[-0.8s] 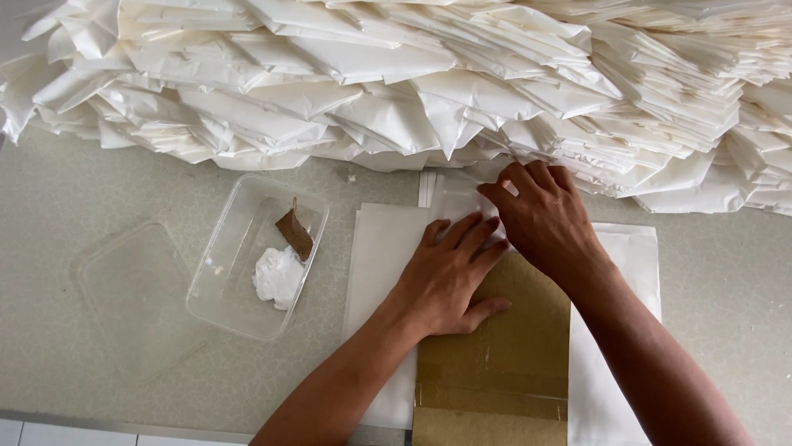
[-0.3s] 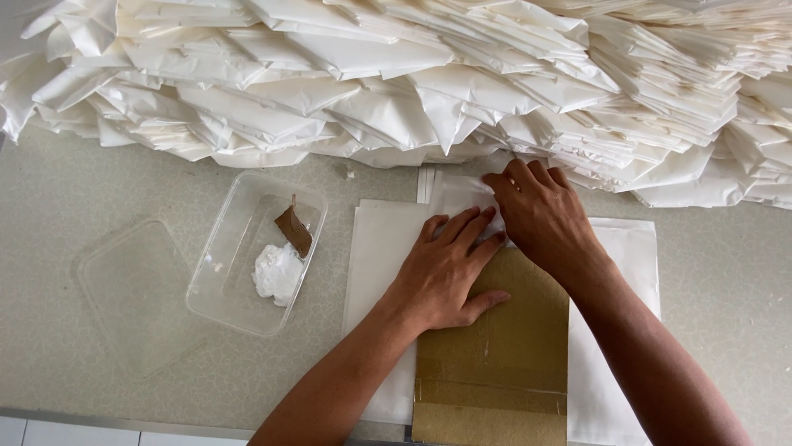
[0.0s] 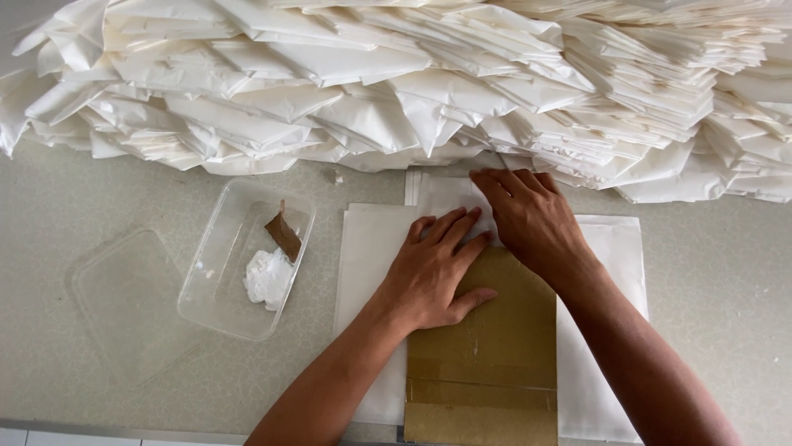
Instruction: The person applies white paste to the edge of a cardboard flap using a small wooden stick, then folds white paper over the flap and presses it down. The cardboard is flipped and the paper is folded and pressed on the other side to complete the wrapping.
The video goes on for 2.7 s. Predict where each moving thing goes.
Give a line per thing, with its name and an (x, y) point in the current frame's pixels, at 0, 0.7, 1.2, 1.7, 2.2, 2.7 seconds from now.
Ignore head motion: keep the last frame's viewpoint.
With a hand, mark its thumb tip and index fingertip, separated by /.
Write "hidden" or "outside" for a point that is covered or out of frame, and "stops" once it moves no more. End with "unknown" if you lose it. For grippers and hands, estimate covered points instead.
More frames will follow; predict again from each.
white paper sheet wrapper: (468, 202) (485, 212) (485, 212) (481, 210) (487, 212) (482, 207)
small brown paste applicator: (283, 234) (283, 234) (283, 234) (283, 234) (283, 234) (264, 227)
right hand: (496, 196)/(481, 186) (510, 210)/(514, 224) (503, 217)/(510, 223) (490, 216)/(497, 215) (361, 243)/(363, 233) (264, 216)/(289, 228)

